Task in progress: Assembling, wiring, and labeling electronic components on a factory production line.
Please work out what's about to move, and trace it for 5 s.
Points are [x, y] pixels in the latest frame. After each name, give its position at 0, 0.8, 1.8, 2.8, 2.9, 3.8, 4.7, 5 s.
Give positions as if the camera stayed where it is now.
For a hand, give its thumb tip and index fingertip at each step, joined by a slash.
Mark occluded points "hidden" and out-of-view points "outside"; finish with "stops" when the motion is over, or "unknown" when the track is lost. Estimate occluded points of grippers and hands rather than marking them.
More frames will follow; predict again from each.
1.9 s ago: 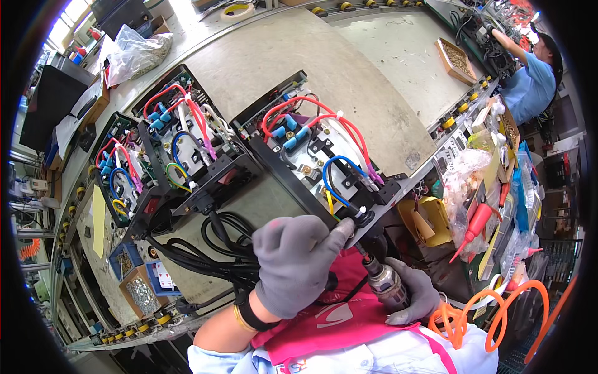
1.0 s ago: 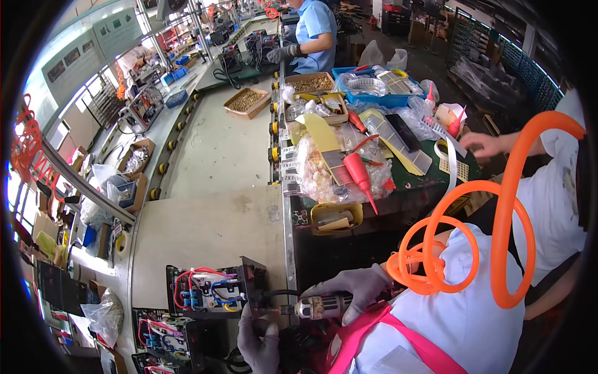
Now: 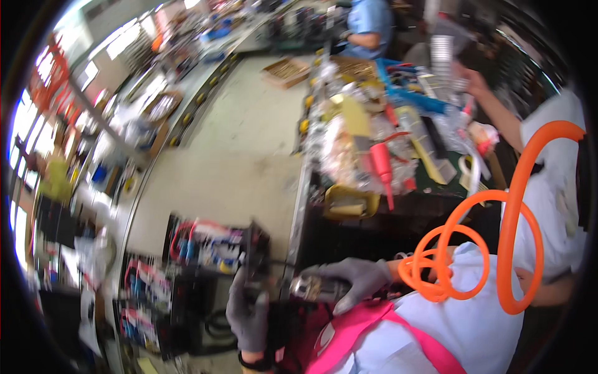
silver pneumatic screwdriver: [318, 288] [332, 271] hidden hidden hidden [324, 285] [332, 281] [333, 279]
left hand: [264, 295]/[241, 269] outside [193, 338]/[189, 335] [190, 330]/[182, 325] [189, 332]/[181, 327] [236, 304]/[236, 297] [253, 275]/[250, 266] [251, 281]/[252, 268]
right hand: [338, 314]/[305, 272] [353, 294]/[320, 256] unknown

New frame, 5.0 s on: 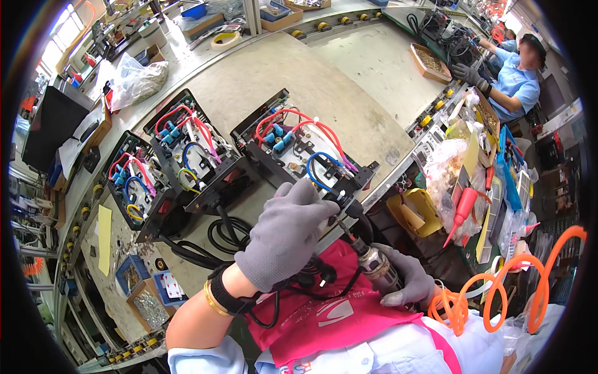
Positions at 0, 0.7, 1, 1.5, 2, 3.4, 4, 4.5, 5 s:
silver pneumatic screwdriver: [379, 269] [381, 270] [382, 270] [384, 267] [386, 263] [364, 261] [384, 260] [395, 259] [396, 262]
small metal wrench: hidden hidden hidden hidden hidden hidden hidden [106, 301] [113, 267]
left hand: [322, 220]/[336, 209] [334, 244]/[333, 213] [333, 242]/[334, 211] [332, 243]/[331, 211] [339, 230]/[339, 207] [310, 212]/[312, 197] [329, 215]/[331, 195] [332, 255]/[316, 211] [130, 279]/[127, 280]
right hand: [383, 304]/[373, 247] [384, 306]/[377, 246] [383, 306]/[378, 245] [386, 306]/[380, 241] [392, 302]/[383, 237] [366, 299]/[358, 237] [391, 287]/[370, 236] [400, 281]/[382, 234] [400, 285]/[388, 235]

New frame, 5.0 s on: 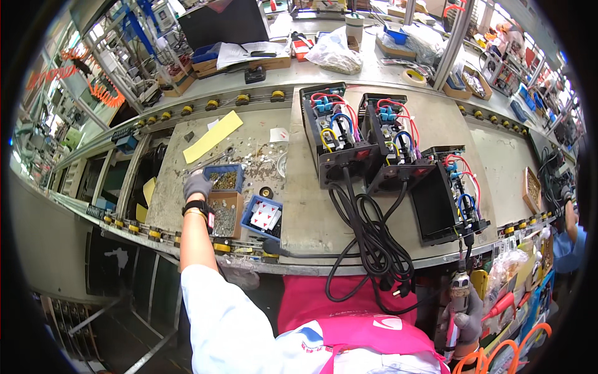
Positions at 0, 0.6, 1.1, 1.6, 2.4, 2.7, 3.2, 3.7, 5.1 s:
silver pneumatic screwdriver: [458, 301] [459, 296] [461, 298] [465, 296] [464, 294] [466, 293] [472, 309] [482, 294] [512, 253]
small metal wrench: [211, 161] [206, 176] [477, 212] [478, 233] [476, 232] [477, 231] [496, 223] [403, 205] hidden
left hand: [211, 182]/[205, 181] [214, 177]/[219, 176] [452, 229]/[457, 225] [451, 239]/[456, 233] [451, 240]/[456, 233] [452, 239]/[456, 232] [455, 225]/[458, 222] [366, 203]/[367, 202] [279, 234]/[276, 210]
right hand: [456, 315]/[459, 282] [456, 318]/[456, 284] [447, 321]/[449, 280] [450, 321]/[450, 279] [446, 319]/[452, 276] [446, 318]/[453, 275] [454, 330]/[460, 293] [490, 283]/[476, 278] [392, 315]/[400, 286]

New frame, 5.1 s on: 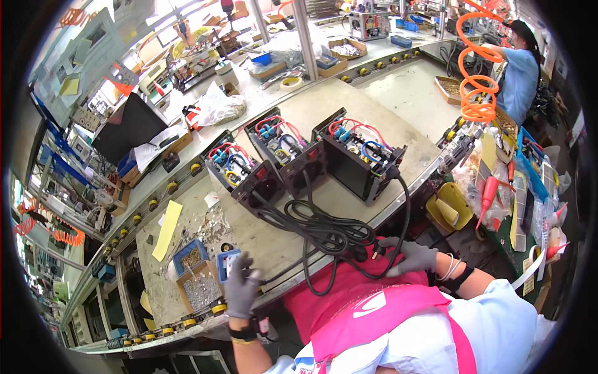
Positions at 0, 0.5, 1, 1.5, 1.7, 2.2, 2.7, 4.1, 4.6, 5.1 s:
open black wired chassis: [360, 156] [360, 156] [360, 156] [354, 156] [354, 155] [325, 127] [325, 117] stops
bundle of black power cords: [327, 232] [326, 229] [334, 222] [329, 221] [330, 219] [323, 191] stops
red-handled screwdriver: [511, 171] [511, 171] [511, 171] [511, 171] [511, 171] [511, 171] [511, 171] [511, 171] [509, 171] [517, 159]
left hand: [249, 271]/[237, 256] [318, 273]/[292, 250] [330, 272]/[299, 249] [336, 251]/[306, 238] [336, 247]/[313, 235] [336, 220]/[316, 206] [314, 232]/[298, 224] [257, 244]/[243, 230] [258, 261]/[241, 244] [260, 260]/[245, 241]
right hand: [389, 275]/[378, 249] [369, 247]/[366, 242] [377, 214]/[382, 201] [374, 214]/[377, 196] [375, 207]/[375, 193] [354, 155]/[355, 146] [375, 153]/[384, 133] [510, 184]/[511, 181] [506, 179]/[510, 180] [511, 172]/[517, 172]

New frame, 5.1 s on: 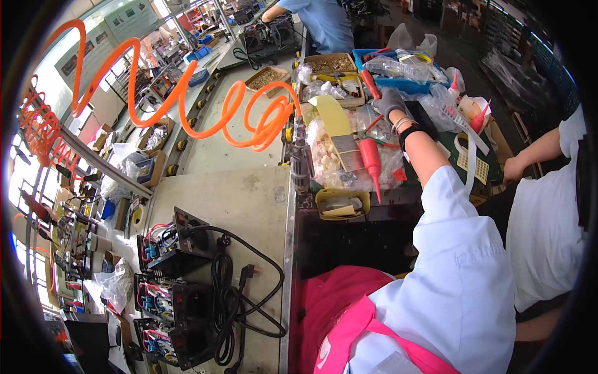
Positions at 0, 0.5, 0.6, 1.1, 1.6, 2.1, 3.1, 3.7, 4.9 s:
red-handled screwdriver: [371, 86] [371, 26] [291, 68] [92, 203] [135, 231] [132, 231] [114, 257] [146, 297] [126, 332]
left hand: outside/[229, 373] [257, 368]/[234, 368] [260, 366]/[238, 367] [274, 360]/[257, 363] stops
right hand: [375, 101]/[380, 96] [366, 61]/[367, 52] [321, 120]/[312, 101] [126, 225]/[106, 206] [160, 236]/[145, 225] [163, 241]/[155, 235] [146, 268]/[133, 259] [162, 295]/[152, 290] [161, 336]/[152, 331]

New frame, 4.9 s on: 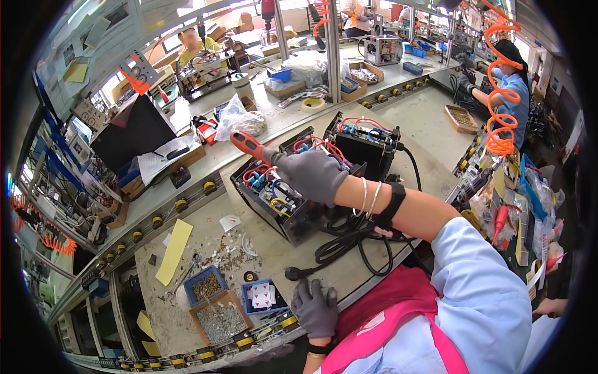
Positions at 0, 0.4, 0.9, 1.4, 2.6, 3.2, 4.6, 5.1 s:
open black wired chassis: [274, 198] [274, 198] [274, 198] [274, 198] [274, 198] [264, 200] [237, 221] hidden
red-handled screwdriver: [249, 147] [248, 154] [275, 142] [518, 193] [515, 198] stops
beige conveyor pallet board: [346, 206] [346, 206] [346, 206] [346, 206] [346, 206] [346, 206] [312, 216] [239, 241]
left hand: [332, 292]/[317, 284] [331, 291]/[317, 282] [324, 292]/[311, 281] [323, 290]/[309, 280] [288, 262]/[252, 237] [290, 244]/[275, 233] [312, 295]/[284, 280] [323, 308]/[296, 292]
right hand: [291, 182]/[279, 172] [282, 180]/[268, 170] [309, 173]/[302, 157] [513, 204]/[518, 198] [386, 233]/[400, 205] [374, 199]/[391, 174] [381, 180]/[393, 180] [300, 307]/[294, 289]

